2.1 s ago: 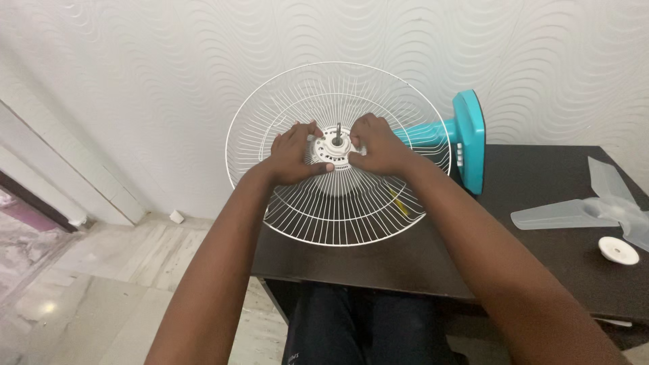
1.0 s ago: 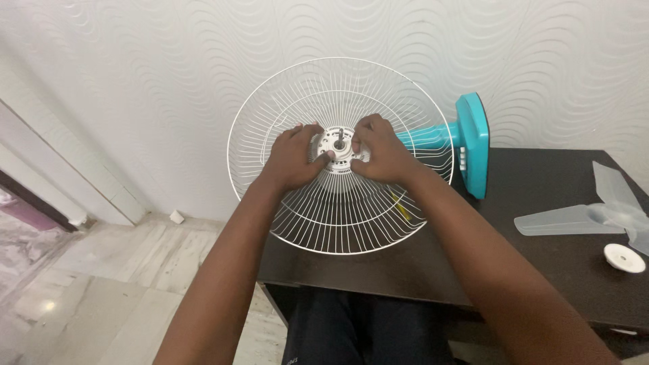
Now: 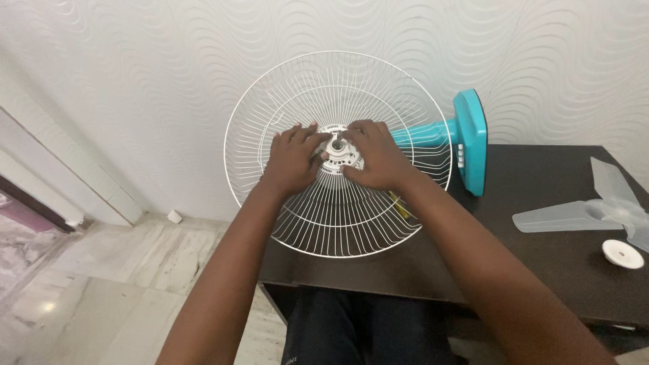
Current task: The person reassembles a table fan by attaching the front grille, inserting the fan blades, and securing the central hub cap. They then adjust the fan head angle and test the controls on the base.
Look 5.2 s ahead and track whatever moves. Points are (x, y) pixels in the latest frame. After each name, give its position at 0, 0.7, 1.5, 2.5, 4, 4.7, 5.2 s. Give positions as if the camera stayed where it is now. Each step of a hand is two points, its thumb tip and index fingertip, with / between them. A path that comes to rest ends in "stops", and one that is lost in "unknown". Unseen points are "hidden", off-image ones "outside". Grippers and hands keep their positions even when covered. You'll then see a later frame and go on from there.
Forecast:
left hand: (327, 156)/(329, 135) (351, 151)/(347, 140) (323, 159)/(325, 146) (328, 163)/(336, 141) (327, 156)/(324, 146) (328, 157)/(325, 146) (336, 171)/(325, 144)
right hand: (346, 172)/(343, 135) (345, 167)/(342, 139) (336, 172)/(338, 140) (347, 179)/(353, 158) (341, 175)/(351, 144) (334, 174)/(358, 154) (351, 173)/(357, 153)

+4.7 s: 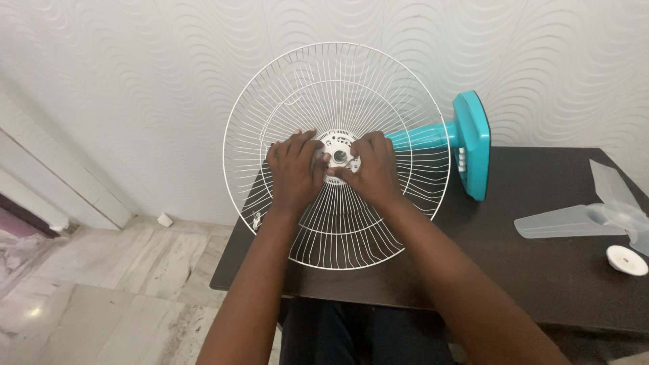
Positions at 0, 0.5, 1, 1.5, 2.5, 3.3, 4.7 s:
left hand: (324, 157)/(320, 145) (331, 171)/(321, 143) (325, 162)/(320, 143) (326, 160)/(321, 141) (324, 151)/(318, 146) (334, 173)/(315, 144) (324, 166)/(315, 145)
right hand: (329, 175)/(354, 154) (347, 173)/(354, 153) (348, 169)/(353, 159) (350, 169)/(341, 140) (333, 176)/(347, 146) (341, 171)/(349, 147) (348, 168)/(352, 159)

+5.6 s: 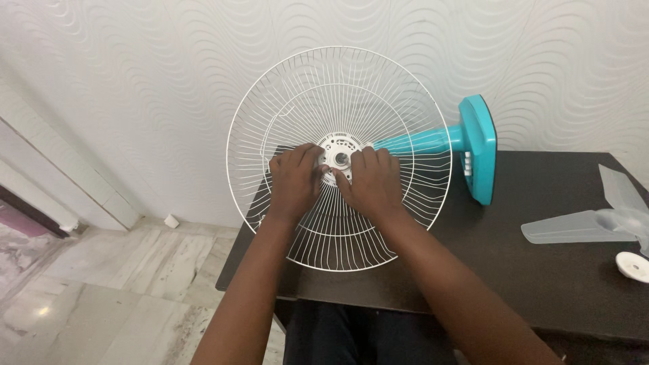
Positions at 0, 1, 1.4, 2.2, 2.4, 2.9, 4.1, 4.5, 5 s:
white plastic grille lock nut: (342, 159) (337, 159) (338, 158) (337, 156) (336, 155) (336, 157) (364, 154) stops
left hand: (325, 167)/(320, 150) (312, 167)/(318, 152) (312, 167)/(319, 151) (310, 166)/(315, 153) (309, 166)/(314, 152) (311, 166)/(315, 152) (329, 179)/(315, 157) (328, 185)/(312, 159) (387, 220)/(394, 207)
right hand: (335, 173)/(354, 164) (329, 171)/(351, 168) (328, 168)/(351, 167) (324, 168)/(336, 143) (325, 169)/(334, 148) (323, 166)/(339, 152) (353, 213)/(354, 194) (387, 204)/(394, 212) (393, 214)/(398, 221)

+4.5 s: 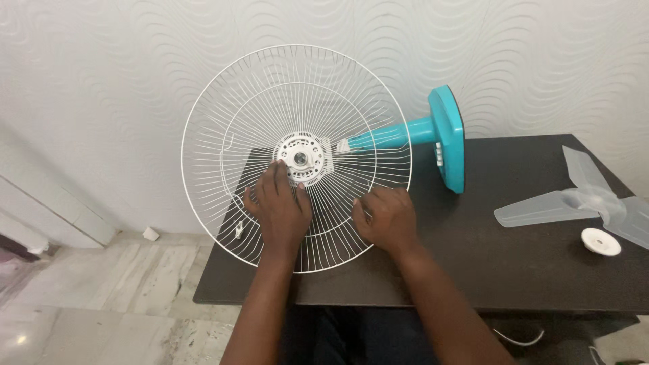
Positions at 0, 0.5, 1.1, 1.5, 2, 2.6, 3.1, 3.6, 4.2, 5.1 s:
teal table fan with white wire grille: (304, 158) (318, 154) (322, 149) (319, 151) stops
translucent three-blade fan propeller: (592, 199) (592, 199) (592, 199) (592, 199) (592, 199) (592, 199) (585, 194) (526, 144) (525, 130) (328, 143)
left hand: (300, 186)/(281, 162) (360, 217)/(366, 204) (375, 217)/(375, 212) (385, 222)/(387, 214) stops
right hand: (358, 200)/(366, 208) (366, 210)/(372, 217) (379, 206)/(380, 208) (445, 198)/(466, 193) (456, 203)/(491, 198) (493, 203)/(520, 195) (507, 214)/(531, 209) (512, 202)/(535, 193) (487, 193)/(507, 174) (390, 164)/(392, 163)

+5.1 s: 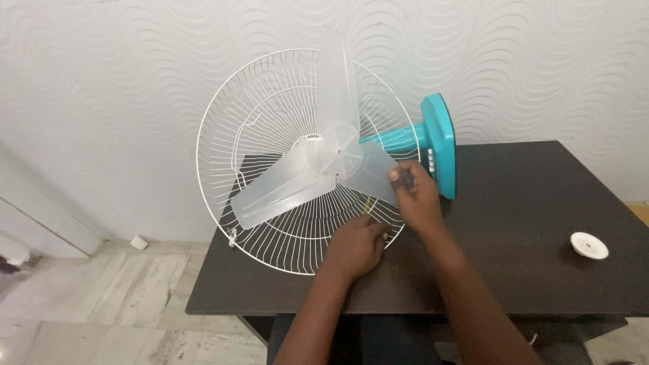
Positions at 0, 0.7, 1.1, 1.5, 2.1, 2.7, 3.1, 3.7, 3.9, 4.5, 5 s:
translucent three-blade fan propeller: (336, 152) (327, 164) (323, 163) (321, 159) (317, 160) (315, 161) (311, 162) (312, 160) (310, 159) (310, 161) (321, 159)
left hand: (384, 235)/(388, 227) (383, 237)/(384, 233) (384, 237)/(385, 232) (383, 237)/(386, 231) (381, 239)/(385, 233) (340, 203)/(334, 198) (322, 199)/(301, 190) (342, 212)/(326, 199) (353, 212)/(319, 195) (339, 219)/(304, 198) (309, 220)/(283, 191)
right hand: (392, 172)/(393, 171) (383, 176)/(387, 174) (378, 174)/(383, 172) (377, 171)/(383, 168) (373, 168)/(379, 148) (365, 181)/(368, 157) (358, 196)/(361, 197) (356, 196)/(362, 178) (355, 206)/(357, 188) (341, 220)/(335, 198) (333, 257)/(319, 235)

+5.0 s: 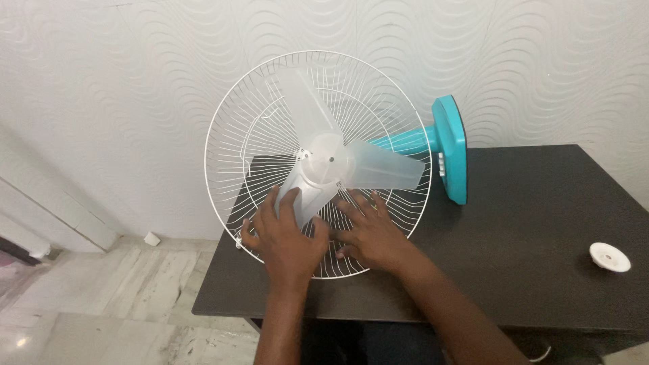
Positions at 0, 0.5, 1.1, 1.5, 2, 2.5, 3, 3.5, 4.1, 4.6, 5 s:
translucent three-blade fan propeller: (330, 160) (330, 159) (333, 158) (333, 157) (333, 157) (335, 156) (341, 140) (345, 141) (341, 145) stops
left hand: (316, 221)/(292, 192) (328, 203)/(303, 176) (332, 160)/(332, 153) (343, 202)/(339, 188) (273, 236)/(232, 240) (258, 239)/(251, 227) (263, 210)/(249, 203) (275, 189)/(249, 183) (273, 198)/(244, 190) (271, 201)/(245, 193) (274, 204)/(245, 196)
right hand: (341, 259)/(327, 237) (335, 263)/(320, 236) (333, 265)/(321, 240) (337, 254)/(330, 221) (329, 256)/(318, 229) (354, 206)/(357, 170) (348, 187)/(363, 147) (345, 181)/(361, 150) (343, 188)/(358, 152) (339, 189)/(357, 155) (344, 178)/(356, 161)

